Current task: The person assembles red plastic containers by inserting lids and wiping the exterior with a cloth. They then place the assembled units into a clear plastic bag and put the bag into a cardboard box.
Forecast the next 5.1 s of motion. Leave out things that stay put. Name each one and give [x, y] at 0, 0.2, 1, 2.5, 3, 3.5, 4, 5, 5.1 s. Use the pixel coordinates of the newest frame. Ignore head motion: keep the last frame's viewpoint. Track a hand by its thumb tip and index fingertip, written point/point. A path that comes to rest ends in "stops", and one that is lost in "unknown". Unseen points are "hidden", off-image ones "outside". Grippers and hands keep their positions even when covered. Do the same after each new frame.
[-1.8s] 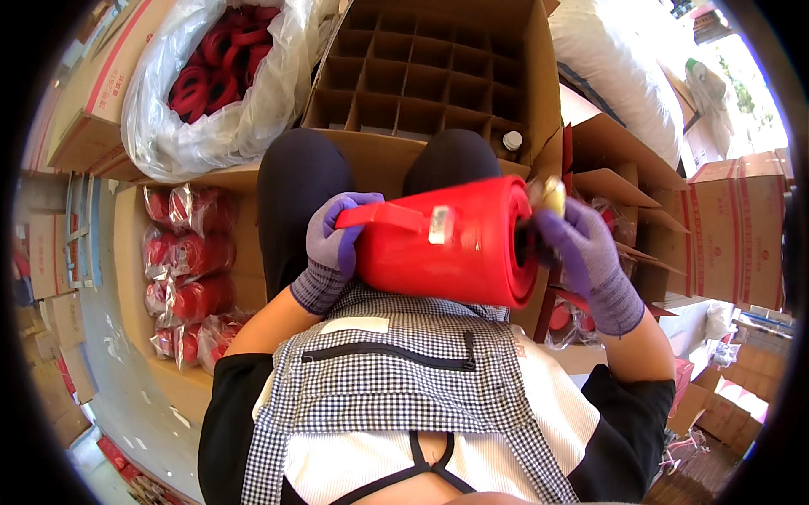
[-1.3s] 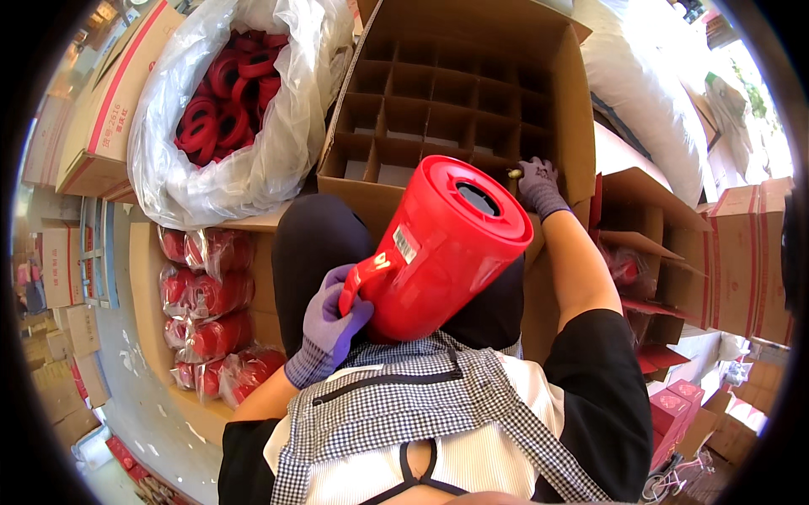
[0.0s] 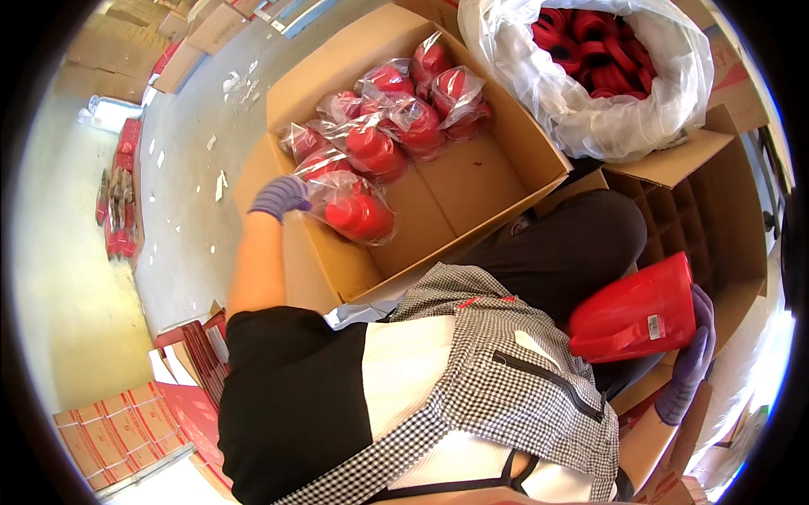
red thermos with handle: [635, 309] [630, 312] [641, 326] [650, 310] [691, 483] [708, 409] [666, 393] [647, 393] [649, 393]
clear plastic bag: [344, 205] [347, 178] [753, 232] [656, 359] [679, 489] [710, 411] [673, 392] [649, 395] [651, 394]
left hand: [309, 209]/[298, 203] [337, 147]/[331, 146] [717, 203]/[736, 176] [507, 293]/[509, 285] [581, 237]/[583, 239] [592, 267]/[598, 266] [584, 257]/[595, 254] stops
right hand: [702, 324]/[688, 291] [695, 325]/[685, 289] [739, 247]/[736, 238] [663, 348]/[668, 337] outside [697, 444]/[703, 436] [668, 416]/[670, 408] [648, 398]/[667, 389] [651, 397]/[670, 392]

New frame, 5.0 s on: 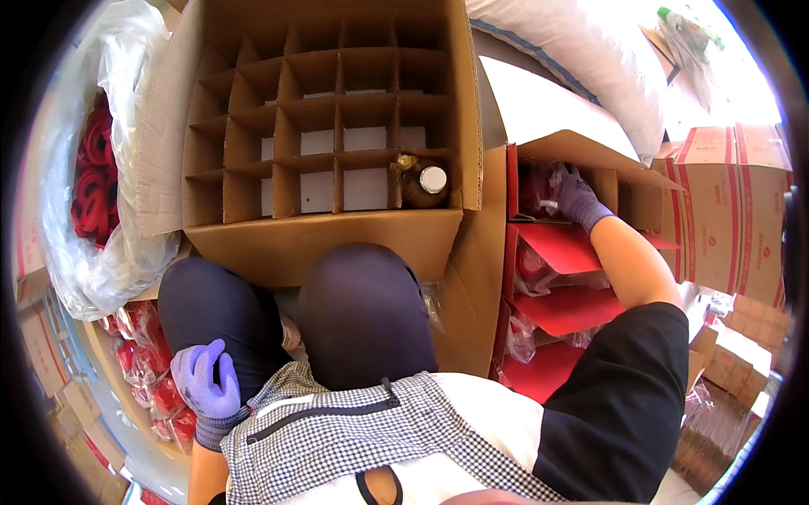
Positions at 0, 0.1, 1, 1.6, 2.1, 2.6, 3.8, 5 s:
red thermos with handle: hidden hidden [176, 446] [233, 404] [130, 397] [84, 326] [191, 387] outside
red cup-shaped thermos cap: hidden hidden [171, 457] [173, 446] [176, 437] [181, 359] [272, 163] [272, 163]
silver glass liner with white stopper: [427, 186] [427, 186] [427, 186] [427, 186] [427, 186] [427, 186] [426, 180] [347, 414]
left hand: [222, 360]/[218, 347] [223, 360]/[219, 347] [241, 371]/[228, 354] [217, 394]/[214, 399] [149, 421]/[155, 408] [112, 366]/[112, 360] [143, 411]/[141, 360] [155, 449]/[150, 428]
right hand: [544, 202]/[553, 164] [546, 196]/[560, 160] [552, 178]/[548, 166] [433, 329]/[408, 302] [201, 433]/[183, 388] [221, 341]/[175, 334] [432, 179]/[458, 154] [377, 458]/[397, 366]

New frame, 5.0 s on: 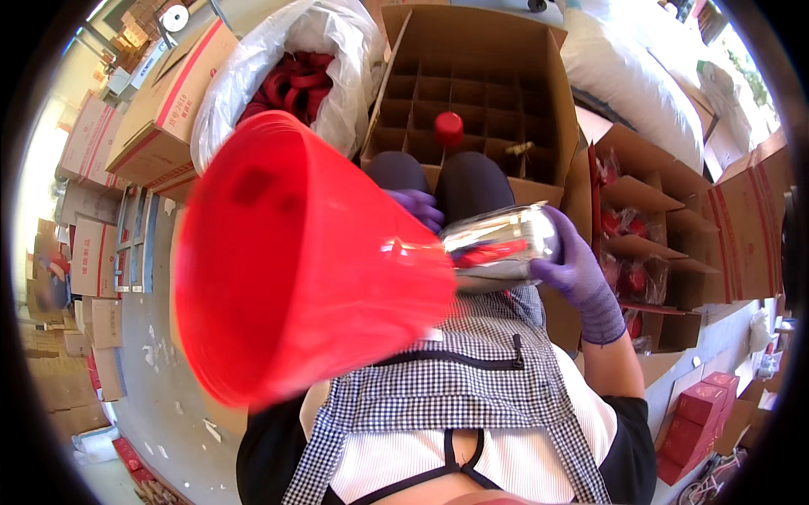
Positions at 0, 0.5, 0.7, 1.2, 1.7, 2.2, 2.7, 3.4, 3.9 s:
red thermos with handle: [310, 259] [432, 259] [462, 261] [520, 238] [477, 257] [542, 218] [548, 246] [552, 268] [548, 256]
red cup-shaped thermos cap: [449, 128] [449, 128] [449, 128] [449, 128] [449, 128] [449, 128] [434, 137] [482, 255] [465, 259]
silver glass liner with white stopper: [498, 249] [540, 263] [547, 258] [445, 247] [475, 278] [510, 235] hidden hidden hidden
left hand: [374, 155]/[399, 130] [370, 209]/[378, 202] [406, 219]/[408, 204] [468, 279]/[433, 177] [527, 331]/[517, 206] [519, 280]/[541, 205] [440, 143]/[431, 115] [469, 287]/[477, 206] [453, 296]/[471, 237]
right hand: [528, 266]/[537, 210] [576, 287]/[566, 238] [544, 296]/[543, 228] [548, 266]/[545, 230] unknown

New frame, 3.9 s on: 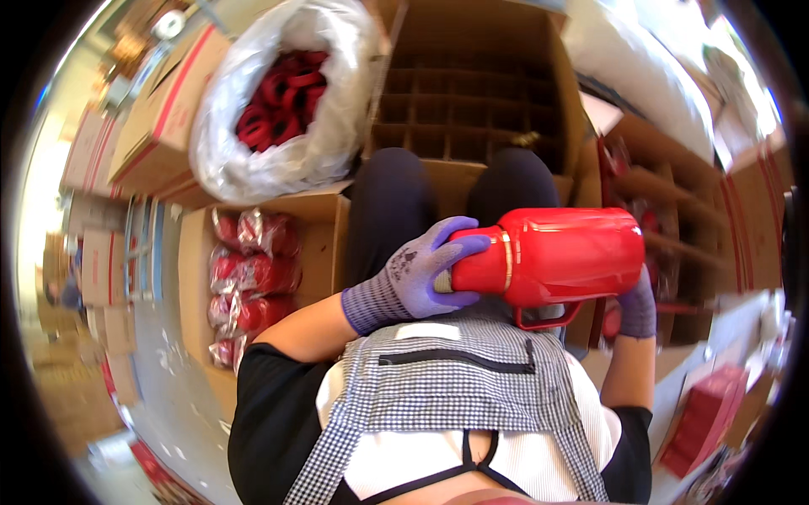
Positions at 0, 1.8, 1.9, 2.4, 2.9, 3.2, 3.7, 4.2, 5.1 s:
red thermos with handle: [562, 256] [446, 188] [445, 189] [444, 195] [470, 203] stops
silver glass liner with white stopper: hidden [446, 188] [444, 190] [446, 197] [468, 208] stops
red round base lid with black center: hidden hidden hidden hidden [298, 99] [367, 59] [452, 75] [453, 74] [481, 83]
left hand: [465, 298]/[482, 239] [327, 121]/[322, 121] [323, 121]/[319, 121] [318, 122]/[296, 118] [292, 102]/[280, 102] [353, 67]/[341, 63] [430, 86]/[434, 77] [469, 127]/[432, 51] [478, 131]/[436, 44]
right hand: [614, 253]/[610, 233] [487, 210]/[500, 199] [487, 210]/[500, 199] [494, 214]/[500, 205] [509, 175]/[499, 170] [430, 98]/[412, 46] [449, 99]/[458, 52] [450, 92]/[458, 66] [498, 102]/[488, 75]

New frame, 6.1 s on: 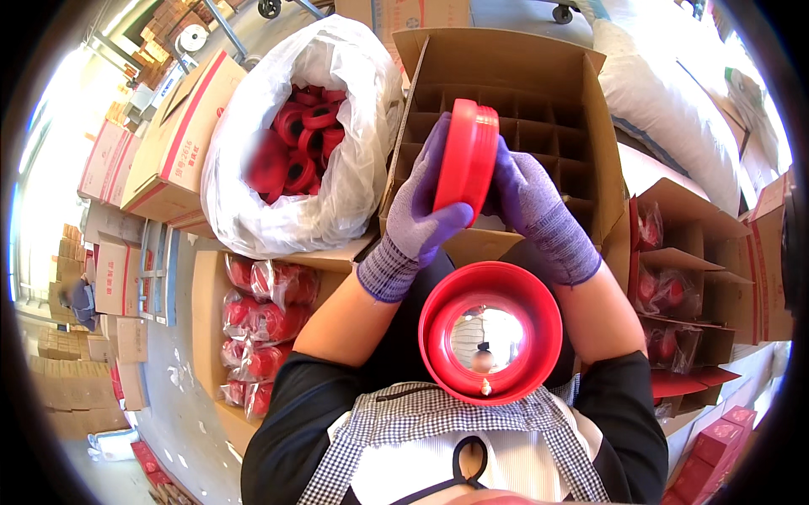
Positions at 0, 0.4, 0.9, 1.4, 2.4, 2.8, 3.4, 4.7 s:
red thermos with handle: [489, 333] [489, 333] [489, 333] [466, 332] [442, 332] [458, 323] [479, 328] [502, 326]
red round base lid with black center: [465, 162] [474, 159] [466, 155] [481, 325] [454, 316] [459, 246] [485, 248] [536, 277]
left hand: [463, 204]/[455, 134] [474, 209]/[450, 134] [468, 202]/[469, 131] [433, 411]/[493, 344] [432, 389]/[460, 349] [435, 313]/[473, 235] [436, 320]/[487, 249] [492, 259]/[509, 229]
right hand: [475, 161]/[471, 160] [468, 165]/[463, 148] [471, 159]/[474, 142] [537, 288]/[512, 252] [493, 412]/[498, 277] [592, 257]/[532, 181] [596, 209]/[507, 181] [553, 378]/[496, 249]

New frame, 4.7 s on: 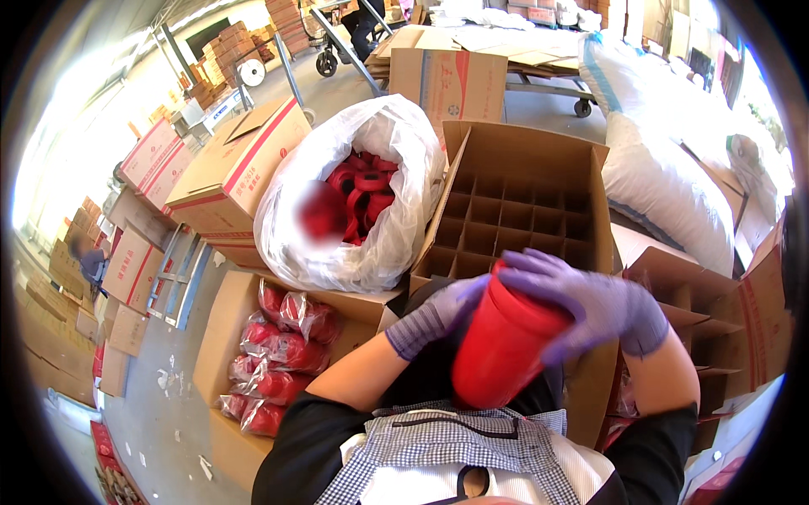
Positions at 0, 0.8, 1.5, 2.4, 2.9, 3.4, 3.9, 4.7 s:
red thermos with handle: [506, 343] [534, 390] [512, 396] [520, 383] [511, 417] [500, 410] [495, 364] [502, 404]
two-pronged metal tool with yellowish handle: [554, 276] [554, 276] [554, 276] [554, 276] [554, 276] [554, 276] [558, 302] [566, 403]
red round base lid with black center: [531, 293] [636, 355] [602, 390] [602, 370] [584, 411] [552, 416] [551, 356] [559, 409]
left hand: [500, 300]/[514, 281] [495, 347]/[496, 343] [459, 344]/[458, 349] [481, 337]/[482, 338] [483, 361]/[488, 367] [486, 355]/[486, 361] [454, 329]/[460, 333] [515, 353]/[519, 361]
right hand: [545, 368]/[505, 275] [624, 348]/[622, 308] [567, 469]/[602, 328] [586, 405]/[600, 320] [559, 479]/[580, 377] [534, 471]/[530, 400] [544, 280]/[552, 254] [577, 410]/[573, 403]

